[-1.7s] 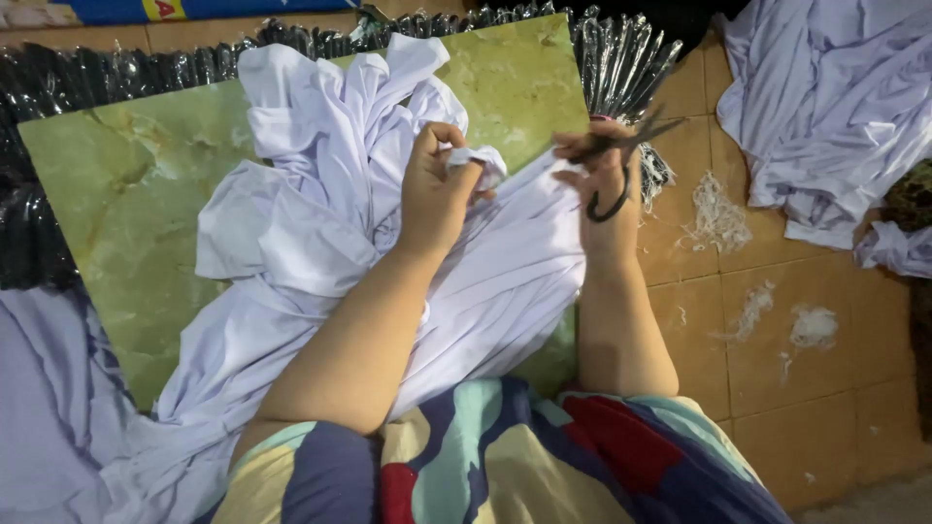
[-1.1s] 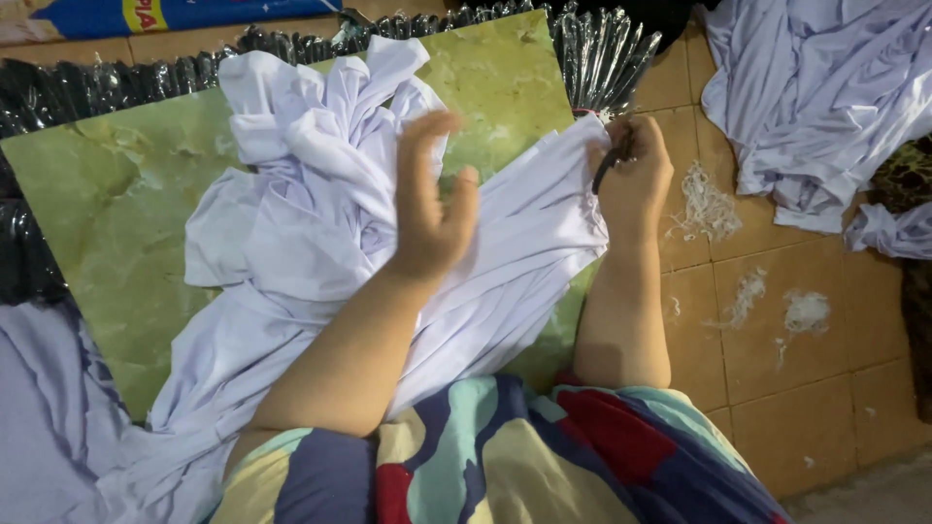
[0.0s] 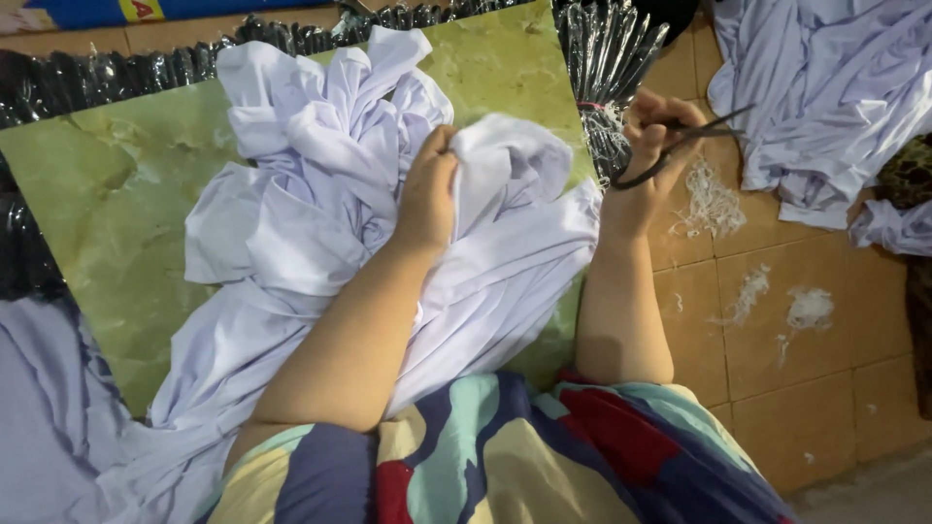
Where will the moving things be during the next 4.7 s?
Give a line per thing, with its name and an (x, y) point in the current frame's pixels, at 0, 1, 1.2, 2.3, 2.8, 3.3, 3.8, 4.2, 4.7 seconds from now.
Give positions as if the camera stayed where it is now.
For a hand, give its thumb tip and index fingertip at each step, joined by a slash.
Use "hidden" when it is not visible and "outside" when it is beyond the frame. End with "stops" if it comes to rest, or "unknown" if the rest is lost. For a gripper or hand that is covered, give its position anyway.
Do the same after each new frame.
black-handled scissors: (676, 138) (548, 193) (608, 156) (594, 167) (628, 157) (604, 169) (519, 183) stops
left hand: (451, 159)/(467, 159) (472, 172)/(472, 126) (456, 165)/(466, 135) (511, 161)/(516, 170) (502, 160)/(498, 168) (516, 176)/(508, 182) (459, 133)/(458, 154) (491, 153)/(484, 170) (489, 152)/(484, 171)
right hand: (654, 125)/(664, 108) (507, 185)/(532, 151) (549, 163)/(577, 150) (532, 177)/(560, 162) (563, 147)/(598, 145) (537, 163)/(573, 159) (494, 200)/(509, 174) (513, 196)/(517, 168) (511, 196)/(520, 167)

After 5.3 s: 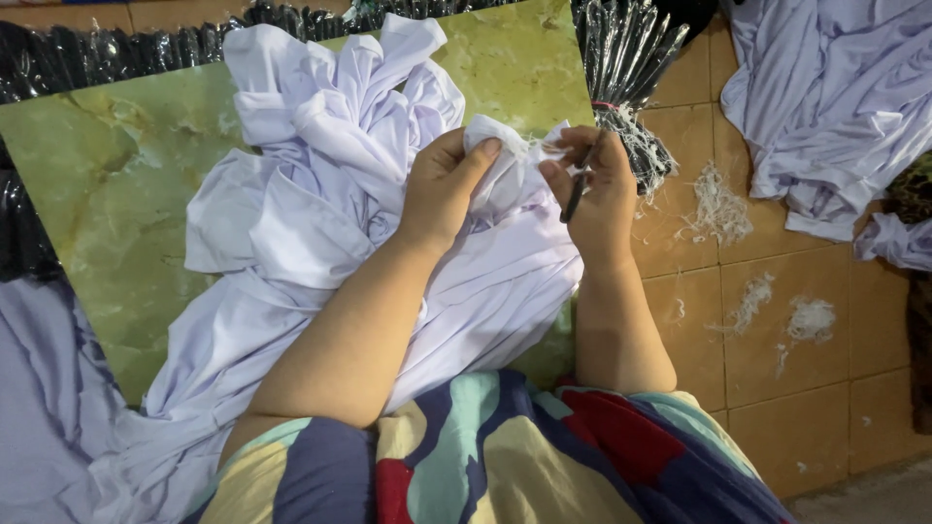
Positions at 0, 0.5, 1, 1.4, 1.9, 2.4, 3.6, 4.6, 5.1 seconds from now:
black-handled scissors: (577, 180) (602, 173) (538, 183) (544, 179) (547, 178) (564, 182) (591, 185) (630, 154) (540, 180)
left hand: (494, 146)/(495, 162) (527, 183)/(516, 185) (488, 141)/(475, 159) (504, 156)/(487, 176) (509, 162)/(496, 175) (505, 161)/(492, 181) (524, 178)/(522, 167) (509, 178)/(482, 184) (478, 148)/(448, 167)
right hand: (541, 160)/(568, 136) (542, 159)/(570, 152) (513, 193)/(530, 173) (519, 190)/(534, 166) (523, 189)/(540, 162) (525, 181)/(541, 158) (530, 184)/(563, 168) (582, 139)/(616, 127) (513, 190)/(535, 165)

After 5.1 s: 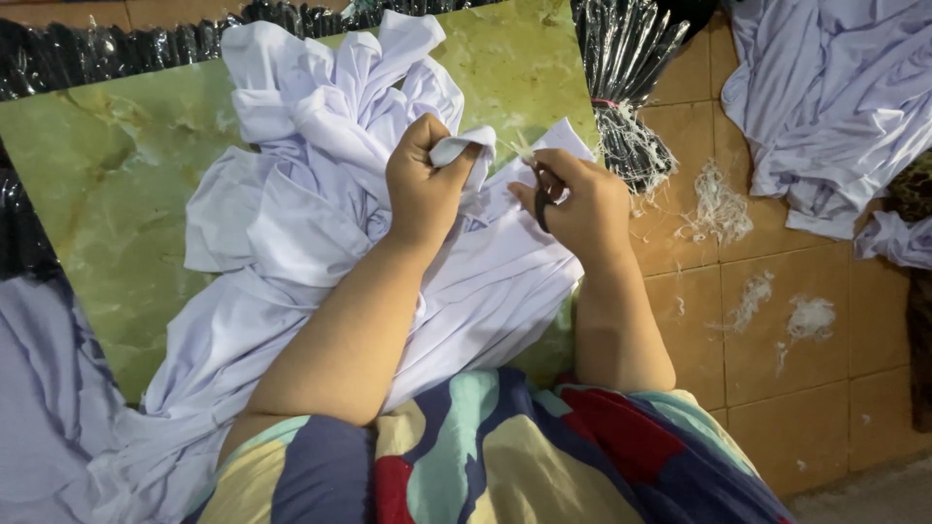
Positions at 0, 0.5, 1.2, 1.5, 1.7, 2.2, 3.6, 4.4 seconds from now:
black-handled scissors: (540, 178) (528, 180) (545, 198) (545, 207) (547, 204) (585, 178) (615, 171) (606, 186)
left hand: (478, 146)/(449, 165) (492, 154)/(467, 172) (509, 172)/(477, 175) (519, 190)/(486, 183) (520, 190)/(489, 182) (519, 182)/(497, 191) (516, 144)/(522, 200) (539, 194)/(535, 177)
right hand: (514, 188)/(536, 162) (503, 197)/(518, 169) (515, 228)/(523, 193) (518, 242)/(521, 208) (516, 233)/(523, 205) (535, 174)/(556, 160) (559, 172)/(594, 147) (541, 186)/(576, 173)

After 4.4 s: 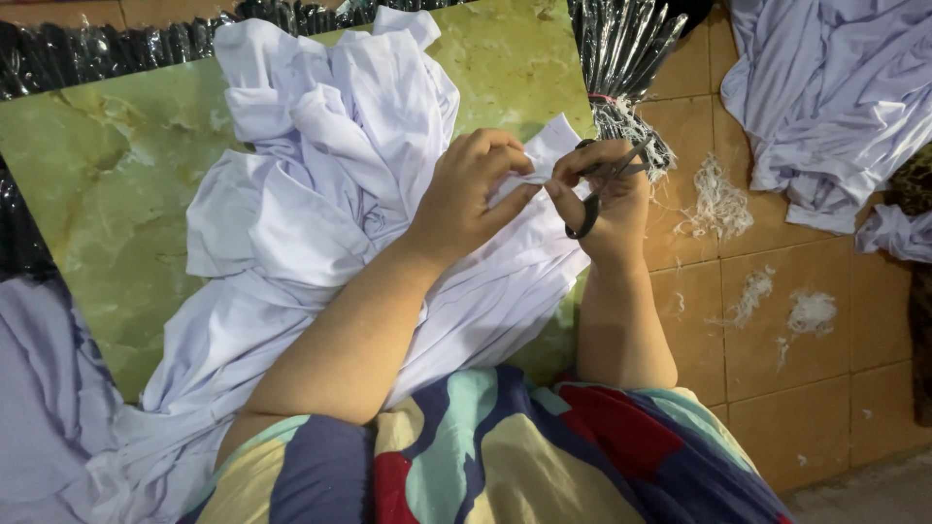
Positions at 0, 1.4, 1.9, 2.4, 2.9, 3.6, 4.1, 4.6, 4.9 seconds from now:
black-handled scissors: (603, 182) (600, 183) (556, 184) (535, 174) (535, 173) (538, 173) (528, 183) stops
white long-sleeved garment: (489, 259) (482, 254) stops
left hand: (536, 190)/(531, 174) (537, 175)/(534, 170) (480, 124)/(481, 130) (502, 141)/(497, 140) (494, 136)/(492, 137) (495, 138)/(494, 139) (480, 132)/(487, 133) (494, 142)/(500, 147) (499, 146)/(506, 151)
right hand: (538, 182)/(573, 169) (534, 162)/(571, 160) (513, 185)/(538, 164) (515, 193)/(527, 170) (506, 200)/(523, 171) (511, 190)/(526, 171) (500, 207)/(517, 179) (499, 208)/(517, 180) (503, 201)/(529, 175)

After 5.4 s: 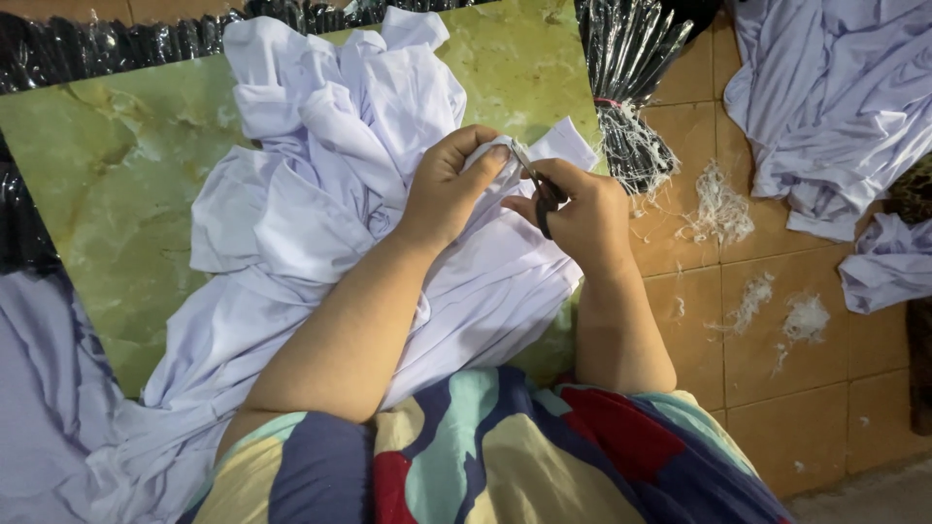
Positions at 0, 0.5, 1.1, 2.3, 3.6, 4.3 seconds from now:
black-handled scissors: (537, 180) (536, 186) (540, 181) (578, 194) (544, 184) (543, 180)
left hand: (505, 146)/(512, 153) (504, 141)/(507, 149) (512, 149)/(511, 155) (479, 126)/(483, 134) (497, 141)/(500, 154) (514, 148)/(512, 157)
right hand: (510, 202)/(529, 173) (501, 203)/(531, 168) (513, 200)/(530, 173) (533, 177)/(560, 157) (512, 205)/(529, 178) (512, 200)/(538, 168)

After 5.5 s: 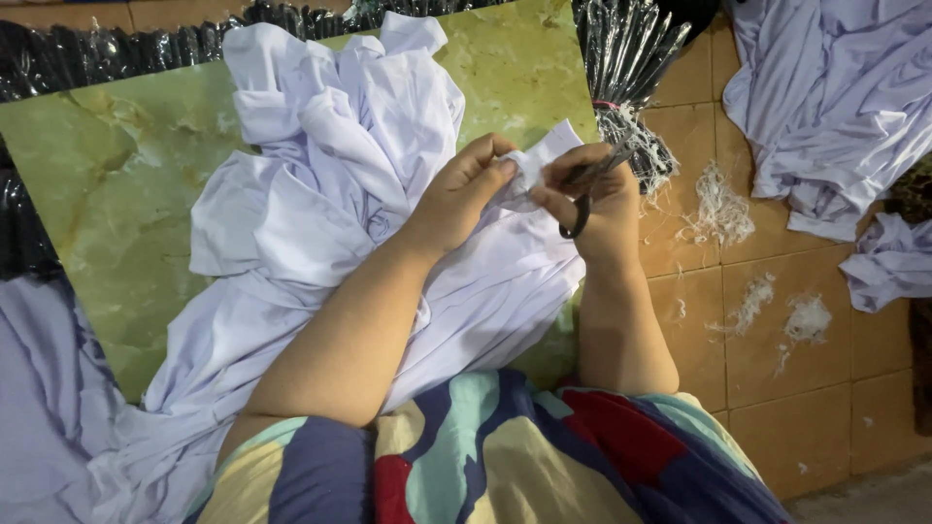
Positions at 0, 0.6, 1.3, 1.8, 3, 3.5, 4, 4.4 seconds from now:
black-handled scissors: (591, 180) (620, 165) (532, 197) (529, 196) (607, 130) (514, 186) (561, 175) (547, 182)
white long-sleeved garment: (486, 255) (487, 254) (479, 254) (479, 255) (425, 245) (472, 267) (481, 262) (477, 260)
left hand: (512, 165)/(525, 164) (516, 177)/(513, 160) (479, 152)/(443, 162) (498, 164)/(458, 177) (316, 90)/(285, 56) (444, 149)/(472, 149) (488, 189)/(490, 171) (440, 129)/(456, 103)
right hand: (525, 192)/(558, 164) (553, 163)/(586, 158) (496, 218)/(510, 195) (494, 218)/(513, 193) (605, 144)/(564, 131) (558, 190)/(496, 164) (580, 186)/(539, 180) (566, 209)/(512, 177)

